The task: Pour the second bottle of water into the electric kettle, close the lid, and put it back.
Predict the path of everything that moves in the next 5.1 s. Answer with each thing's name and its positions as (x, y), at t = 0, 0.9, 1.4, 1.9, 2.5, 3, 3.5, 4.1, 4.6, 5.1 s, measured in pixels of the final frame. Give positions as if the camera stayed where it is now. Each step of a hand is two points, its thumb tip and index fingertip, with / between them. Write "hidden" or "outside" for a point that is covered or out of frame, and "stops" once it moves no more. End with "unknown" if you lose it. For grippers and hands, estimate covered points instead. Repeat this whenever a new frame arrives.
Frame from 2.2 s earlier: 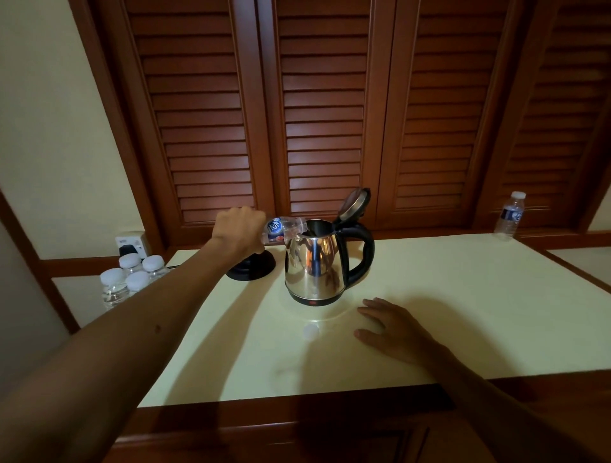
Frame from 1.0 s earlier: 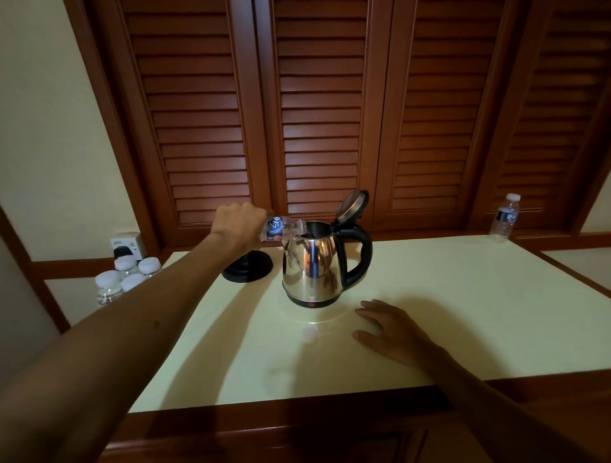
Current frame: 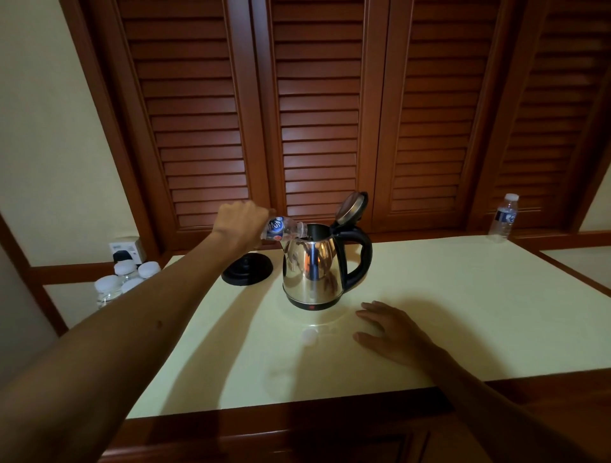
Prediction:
clear water bottle with blue label: (267, 227) (271, 222) (276, 219) (279, 217) (281, 216) (279, 217) (265, 241) (270, 301) (263, 307) (262, 311)
left hand: (264, 233)/(271, 207) (265, 225)/(276, 202) (273, 223)/(284, 199) (275, 224)/(290, 197) (275, 220)/(294, 194) (272, 219)/(291, 194) (263, 255)/(255, 237) (280, 321)/(265, 291) (276, 334)/(258, 299) (274, 337)/(256, 300)
right hand: (355, 333)/(358, 308) (355, 333)/(358, 308) (355, 333)/(358, 308) (356, 333)/(358, 308) (356, 333)/(358, 308) (356, 333)/(358, 308) (356, 332)/(358, 308) (355, 334)/(358, 310) (345, 337)/(349, 320) (304, 333)/(304, 327)

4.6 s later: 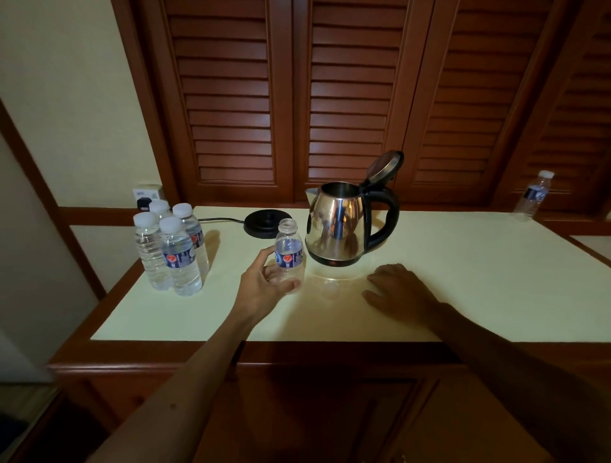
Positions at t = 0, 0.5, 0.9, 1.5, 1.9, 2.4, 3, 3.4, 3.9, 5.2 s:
clear water bottle with blue label: (289, 257) (287, 260) (287, 260) (288, 259) (288, 258) (288, 259) (287, 258) (287, 257) (285, 257) (518, 249)
white bottle cap: (330, 288) (329, 285) (298, 225) (285, 227) (285, 224) (285, 227) (282, 225) (283, 227) (285, 226) (524, 223)
left hand: (301, 282)/(284, 249) (299, 284)/(283, 250) (298, 286)/(284, 248) (298, 286)/(285, 251) (298, 284)/(285, 249) (296, 286)/(287, 247) (296, 285)/(286, 247) (296, 283)/(288, 251) (296, 284)/(285, 249) (456, 276)/(445, 259)
right hand: (364, 292)/(369, 279) (327, 284)/(326, 279) (298, 228)/(290, 212) (281, 228)/(274, 222) (274, 228)/(283, 224) (287, 227)/(287, 232) (266, 227)/(292, 225) (277, 229)/(284, 229) (269, 230)/(282, 226) (497, 255)/(509, 230)

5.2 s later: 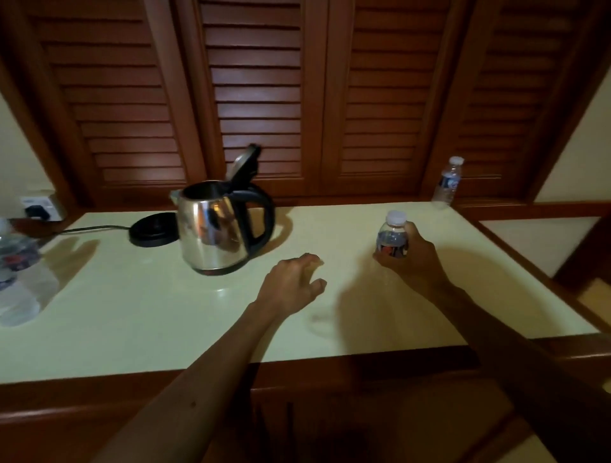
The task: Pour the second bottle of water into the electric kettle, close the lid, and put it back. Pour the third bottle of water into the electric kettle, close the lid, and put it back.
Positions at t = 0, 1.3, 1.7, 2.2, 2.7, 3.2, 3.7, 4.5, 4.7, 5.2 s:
clear water bottle with blue label: (391, 246) (463, 195) (460, 193) (460, 193) (458, 192) (458, 192) hidden hidden hidden hidden
white bottle cap: (396, 218) (470, 170) (467, 169) (467, 168) (467, 167) (467, 167) hidden hidden hidden hidden
clear water bottle with blue label: (8, 291) (8, 291) (8, 291) (8, 291) (8, 291) (8, 291) (8, 291) (28, 279) (56, 277) (112, 276)
white bottle cap: outside outside outside outside outside outside outside outside (27, 241) (89, 240)
left hand: (327, 280)/(323, 261) (403, 232)/(391, 222) (403, 233)/(391, 226) (404, 233)/(391, 224) (396, 246)/(382, 236) (267, 316)/(264, 296) (38, 341)/(43, 338) (34, 298)/(6, 290) (57, 297)/(38, 284) (117, 304)/(100, 273)
right hand: (375, 254)/(391, 225) (448, 211)/(457, 204) (444, 216)/(454, 208) (444, 216)/(459, 208) (428, 244)/(429, 234) (288, 292)/(292, 283) (148, 323)/(158, 302) stops

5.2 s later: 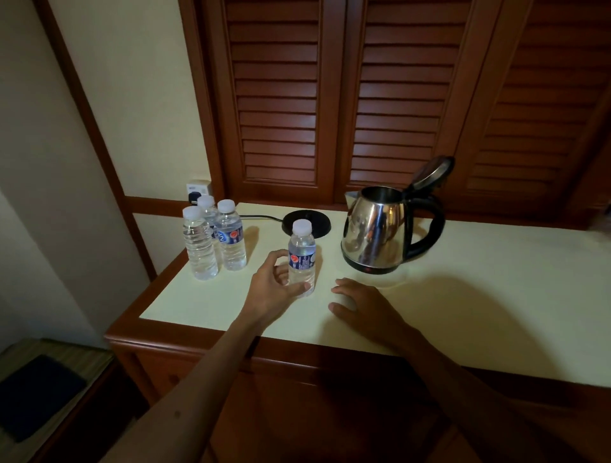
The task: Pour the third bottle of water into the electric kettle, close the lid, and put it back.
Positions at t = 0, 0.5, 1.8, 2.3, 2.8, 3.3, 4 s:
clear water bottle with blue label: (302, 260) (303, 262) (301, 263) (300, 260) (299, 259) (299, 259) (316, 257)
white bottle cap: (302, 227) (303, 230) (300, 229) (300, 227) (301, 209) (350, 290) (348, 290)
left hand: (311, 285)/(295, 256) (312, 291)/(303, 261) (311, 290)/(304, 260) (312, 286)/(303, 261) (310, 287)/(300, 259) (308, 285)/(299, 257) (329, 277)/(313, 252)
right hand: (329, 303)/(331, 287) (326, 242)/(325, 234) (307, 233)/(296, 233) (292, 233)/(307, 235) (304, 213)/(287, 202) (345, 297)/(342, 288) (418, 291)/(420, 279)

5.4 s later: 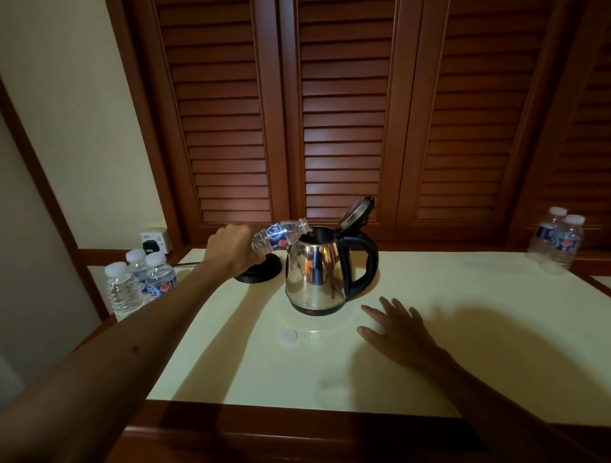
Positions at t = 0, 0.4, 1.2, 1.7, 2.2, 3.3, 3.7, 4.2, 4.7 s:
clear water bottle with blue label: (270, 239) (268, 238) (267, 236) (267, 233) (268, 230) (274, 224) (276, 222) (279, 220) (283, 219)
left hand: (264, 255)/(253, 235) (258, 251)/(253, 222) (256, 247)/(263, 217) (259, 244)/(266, 214) (260, 241)/(256, 214) (264, 229)/(276, 206) (269, 225)/(280, 203) (271, 224)/(284, 200) (275, 223)/(289, 197)

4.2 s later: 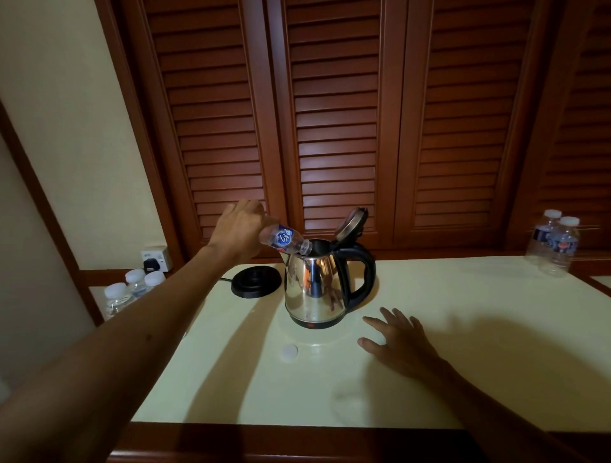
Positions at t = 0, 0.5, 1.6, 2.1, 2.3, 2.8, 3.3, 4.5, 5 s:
clear water bottle with blue label: (275, 235) (279, 234) (273, 255) (251, 308) (252, 317) stops
white bottle cap: (288, 352) (288, 352) (288, 352) (288, 352) (288, 352) (290, 351) (250, 280) (245, 289) (258, 286)
left hand: (268, 239)/(280, 215) (272, 238)/(284, 211) (274, 278)/(264, 259) (262, 334)/(255, 308) (259, 348)/(255, 325) (260, 350)/(257, 326) (261, 347)/(256, 315) (264, 349)/(262, 325) (264, 344)/(258, 314)
right hand: (361, 337)/(365, 314) (361, 337)/(365, 314) (361, 337)/(365, 316) (363, 338)/(367, 319) (342, 347)/(348, 332) (283, 354)/(287, 347) (246, 285)/(243, 272) (233, 289)/(253, 289) (242, 301)/(251, 287)

